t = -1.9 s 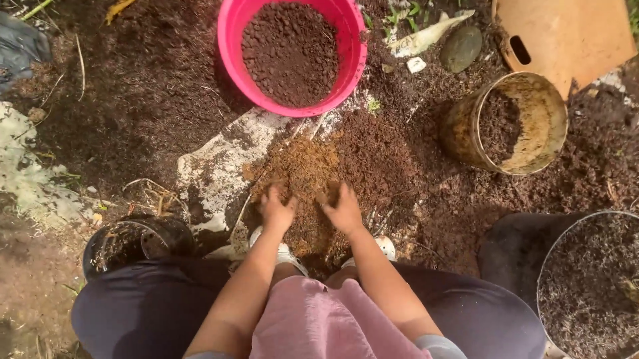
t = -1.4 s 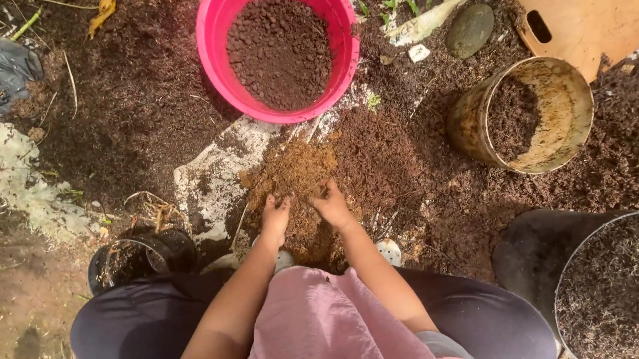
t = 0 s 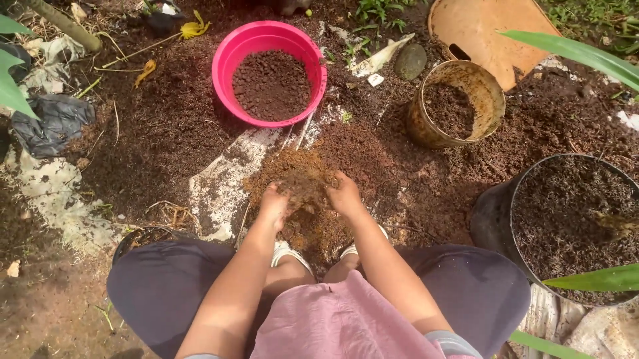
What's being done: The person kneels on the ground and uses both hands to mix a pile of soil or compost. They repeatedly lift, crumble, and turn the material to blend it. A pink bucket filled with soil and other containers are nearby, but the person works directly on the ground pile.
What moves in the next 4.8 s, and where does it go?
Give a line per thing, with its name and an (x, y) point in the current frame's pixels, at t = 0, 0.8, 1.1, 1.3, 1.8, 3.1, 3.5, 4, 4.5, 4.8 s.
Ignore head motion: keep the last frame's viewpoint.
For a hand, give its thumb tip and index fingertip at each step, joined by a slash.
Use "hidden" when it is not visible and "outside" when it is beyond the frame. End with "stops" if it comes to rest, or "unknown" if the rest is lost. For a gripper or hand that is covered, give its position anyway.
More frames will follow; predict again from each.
brown soil and compost pile: (310, 197) (305, 197) (303, 191) (302, 192) (304, 193) (302, 192) (298, 190) (301, 194) (304, 192) (304, 188)
left hand: (287, 191)/(284, 184) (289, 203)/(288, 194) (299, 200)/(289, 179) (303, 205)/(298, 179) (301, 202)/(292, 188) (292, 203)/(291, 192) (270, 188)/(272, 177) (275, 198)/(275, 189) (277, 190)/(277, 183) (299, 221)/(288, 189)
right hand: (323, 193)/(331, 176) (318, 194)/(317, 192) (308, 196)/(310, 182) (310, 198)/(313, 176) (305, 198)/(311, 185) (303, 202)/(306, 196) (316, 191)/(314, 179) (311, 189)/(311, 181) (325, 174)/(328, 180) (300, 220)/(316, 193)

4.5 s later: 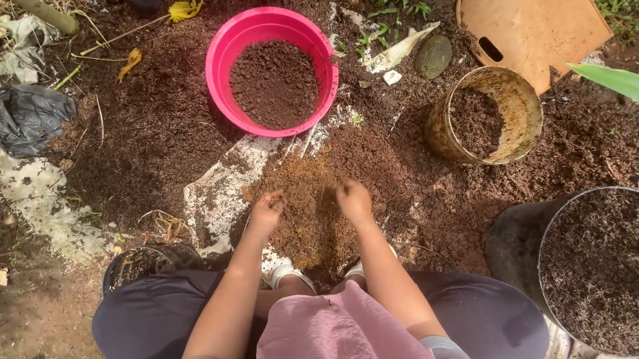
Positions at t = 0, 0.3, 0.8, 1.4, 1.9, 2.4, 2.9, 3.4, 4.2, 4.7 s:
brown soil and compost pile: (310, 204) (309, 196) (311, 195) (312, 204) (309, 225) (310, 215) (308, 202) (312, 203) (308, 187) (310, 194)
left hand: (281, 205)/(280, 195) (304, 238)/(293, 200) (301, 218)/(292, 190) (302, 206)/(281, 189) (296, 205)/(278, 180) (306, 196)/(293, 186) (307, 202)/(307, 192) (300, 193)/(295, 185) (287, 218)/(287, 203) (290, 216)/(289, 203)
right hand: (334, 188)/(337, 193) (305, 235)/(323, 204) (312, 219)/(326, 205) (321, 191)/(338, 174) (323, 211)/(335, 181) (325, 197)/(342, 172) (309, 187)/(318, 185) (327, 191)/(327, 185) (314, 241)/(301, 213) (316, 188)/(316, 180)

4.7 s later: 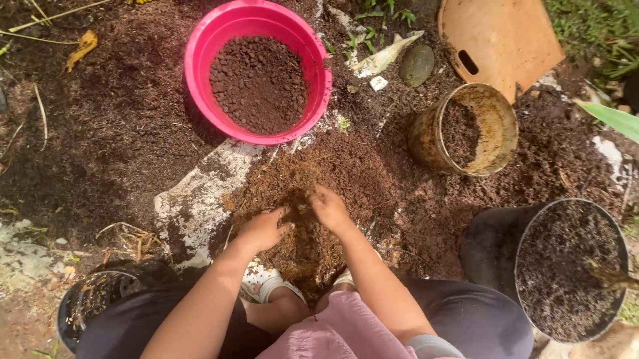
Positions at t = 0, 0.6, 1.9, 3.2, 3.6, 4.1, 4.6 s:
brown soil and compost pile: (305, 204) (311, 206) (307, 195) (292, 194) (301, 206) (296, 220) (306, 224)
left hand: (289, 231)/(283, 215) (321, 220)/(314, 211) (295, 228)/(291, 214) (277, 227)/(277, 212) (284, 228)/(283, 213) (323, 205)/(317, 198) (332, 209)/(323, 192)
right hand: (310, 198)/(308, 189) (324, 207)/(330, 194) (336, 201)/(354, 175) (305, 203)/(311, 179) (344, 183)/(343, 173) (333, 215)/(337, 192) (342, 228)/(357, 199)

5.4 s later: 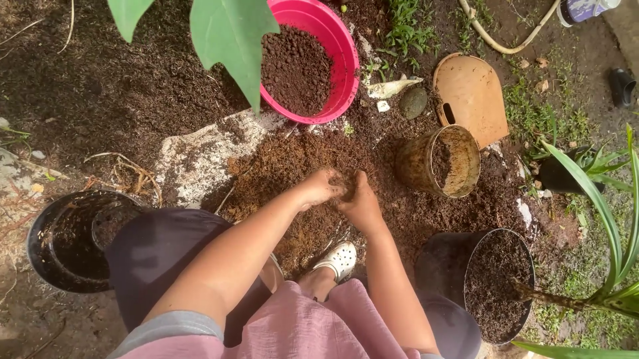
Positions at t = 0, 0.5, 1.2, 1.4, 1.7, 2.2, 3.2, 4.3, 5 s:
brown soil and compost pile: (308, 194) (310, 192) (313, 185) (313, 185) (313, 187) (312, 186) (309, 186) (315, 177) (314, 181)
left hand: (349, 192)/(342, 180) (338, 187)/(330, 167) (340, 179)/(324, 167) (333, 184)/(323, 166) (333, 193)/(326, 171) (330, 181)/(328, 177) (318, 171)/(318, 166) (303, 183)/(298, 170) (299, 186)/(294, 173)
right hand: (331, 203)/(346, 178) (342, 193)/(352, 177) (334, 192)/(341, 174) (344, 192)/(346, 176) (342, 195)/(339, 177) (339, 192)/(337, 175) (319, 194)/(334, 175) (294, 224)/(289, 193) (341, 185)/(339, 164)

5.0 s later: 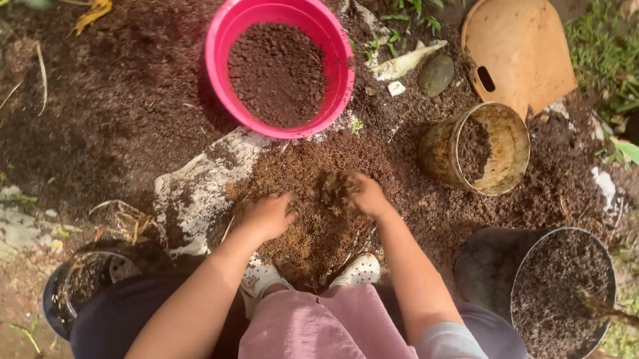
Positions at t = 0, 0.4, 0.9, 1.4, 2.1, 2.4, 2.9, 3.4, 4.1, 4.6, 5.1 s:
left hand: (292, 217)/(289, 200) (290, 220)/(286, 202) (293, 222)/(290, 205) (292, 222)/(288, 206) (296, 230)/(294, 212) (297, 230)/(293, 212) (298, 226)/(292, 210) (337, 212)/(328, 202) (318, 207)/(311, 200) (315, 217)/(314, 197) (343, 220)/(333, 201)
right hand: (348, 200)/(345, 175) (359, 186)/(369, 167) (309, 215)/(338, 184) (355, 185)/(354, 179) (350, 198)/(361, 177) (313, 192)/(319, 166) (337, 204)/(344, 194) (353, 209)/(362, 192) (334, 218)/(339, 210) (364, 205)/(366, 194) (337, 216)/(352, 194)

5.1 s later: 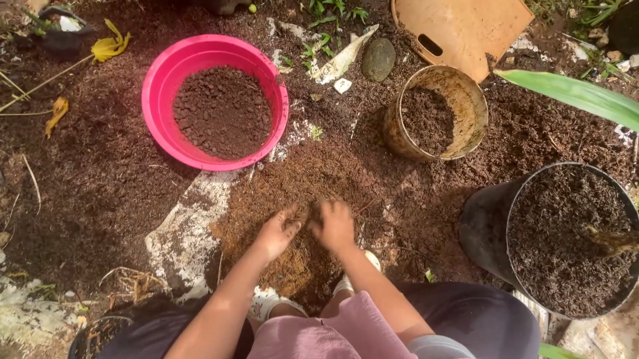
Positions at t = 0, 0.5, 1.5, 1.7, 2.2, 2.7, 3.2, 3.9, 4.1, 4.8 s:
left hand: (304, 226)/(295, 210) (283, 231)/(276, 216) (285, 234)/(280, 220) (286, 233)/(280, 221) (284, 231)/(280, 220) (281, 234)/(278, 222) (274, 233)/(273, 223) (263, 229)/(260, 215) (259, 227)/(257, 215) (267, 226)/(266, 215)
right hand: (312, 222)/(321, 197) (306, 237)/(317, 200) (322, 220)/(325, 202) (316, 218)/(325, 199) (310, 201)/(321, 197) (303, 211)/(313, 202) (244, 95)/(264, 99) outside outside outside

